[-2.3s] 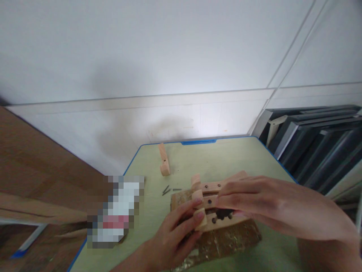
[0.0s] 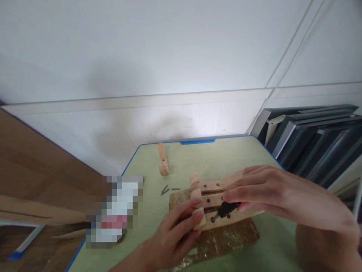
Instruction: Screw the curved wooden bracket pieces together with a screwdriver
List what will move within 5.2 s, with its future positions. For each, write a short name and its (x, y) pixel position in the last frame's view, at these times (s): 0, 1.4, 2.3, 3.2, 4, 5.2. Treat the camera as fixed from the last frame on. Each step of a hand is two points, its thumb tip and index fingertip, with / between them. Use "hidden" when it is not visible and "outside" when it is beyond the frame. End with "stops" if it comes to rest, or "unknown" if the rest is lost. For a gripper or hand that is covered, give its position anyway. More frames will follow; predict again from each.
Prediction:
right hand: (239, 212)/(221, 208) (220, 202)/(233, 203) (241, 211)/(215, 206) (224, 206)/(235, 198) (235, 212)/(206, 207) (220, 202)/(233, 203)

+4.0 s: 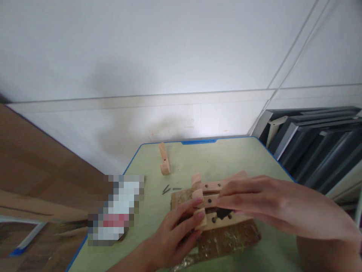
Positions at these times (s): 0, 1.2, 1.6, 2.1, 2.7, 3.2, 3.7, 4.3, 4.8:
black-handled screwdriver: (224, 213) (228, 205) (224, 209) (227, 215) (230, 210) (229, 206) (227, 207) (227, 211) (227, 215)
right hand: (238, 212)/(210, 207) (223, 203)/(236, 204) (220, 212)/(224, 212) (241, 219)/(211, 214) (237, 216)/(224, 207) (232, 213)/(231, 206) (224, 203)/(231, 208) (228, 235)/(219, 233) (236, 218)/(209, 219)

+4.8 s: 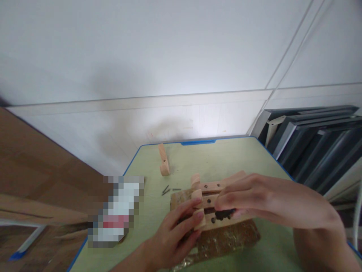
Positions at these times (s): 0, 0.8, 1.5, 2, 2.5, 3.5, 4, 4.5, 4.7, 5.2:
black-handled screwdriver: (224, 214) (223, 201) (224, 215) (228, 210) (225, 210) (225, 202) (225, 215) (227, 210) (229, 211) (226, 200)
right hand: (233, 217)/(206, 218) (221, 209)/(228, 201) (234, 224)/(220, 220) (235, 220)/(210, 212) (223, 224)/(226, 212) (216, 197)/(227, 200) (230, 224)/(214, 219) (232, 222)/(217, 214) (226, 222)/(222, 212) (222, 204)/(233, 201)

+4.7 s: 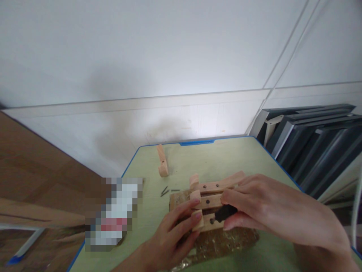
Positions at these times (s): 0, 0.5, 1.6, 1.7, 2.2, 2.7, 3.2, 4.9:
black-handled screwdriver: (226, 212) (223, 201) (226, 217) (229, 218) (241, 214) (252, 185) (260, 170) (251, 172)
left hand: (190, 232)/(200, 217) (189, 232)/(200, 217) (190, 232)/(200, 218) (189, 233)/(199, 218) (189, 236)/(199, 222) (188, 245)/(196, 231) (186, 246)/(194, 232) (172, 195)/(173, 187)
right hand: (223, 224)/(219, 214) (218, 205)/(230, 202) (222, 231)/(227, 218) (226, 231)/(236, 220) (242, 227)/(243, 212) (271, 181)/(263, 171) (259, 166)/(250, 160) (249, 166)/(241, 163)

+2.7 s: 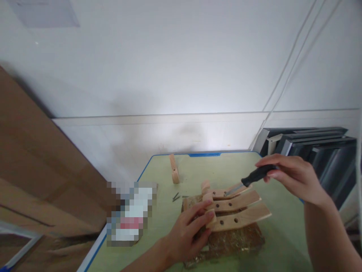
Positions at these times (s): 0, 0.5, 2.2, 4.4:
black-handled screwdriver: (253, 177) (262, 177) (255, 180) hidden
small dark metal screw: (185, 196) (185, 196) hidden (227, 208)
left hand: (206, 229)/(214, 214) (204, 230)/(212, 215) (188, 195)/(187, 190) (248, 210)/(252, 216)
right hand: (265, 174)/(260, 167) (260, 172)/(253, 168) (253, 174)/(246, 172) unknown

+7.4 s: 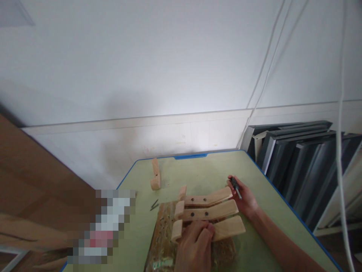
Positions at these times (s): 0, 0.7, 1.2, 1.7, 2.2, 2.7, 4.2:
black-handled screwdriver: (235, 187) (235, 186) (246, 181) (213, 207) (212, 205) (213, 205) (210, 209)
left hand: (208, 233)/(215, 237) (208, 232)/(215, 238) (205, 235)/(206, 220) (204, 234)/(199, 216) (206, 233)/(206, 234) (206, 231)/(205, 232) (205, 231)/(205, 230)
right hand: (233, 177)/(226, 174) (233, 176)/(226, 173) (242, 161)/(233, 158) (205, 196)/(211, 197) (205, 195)/(210, 196) (204, 198)/(211, 198) (197, 207)/(203, 210)

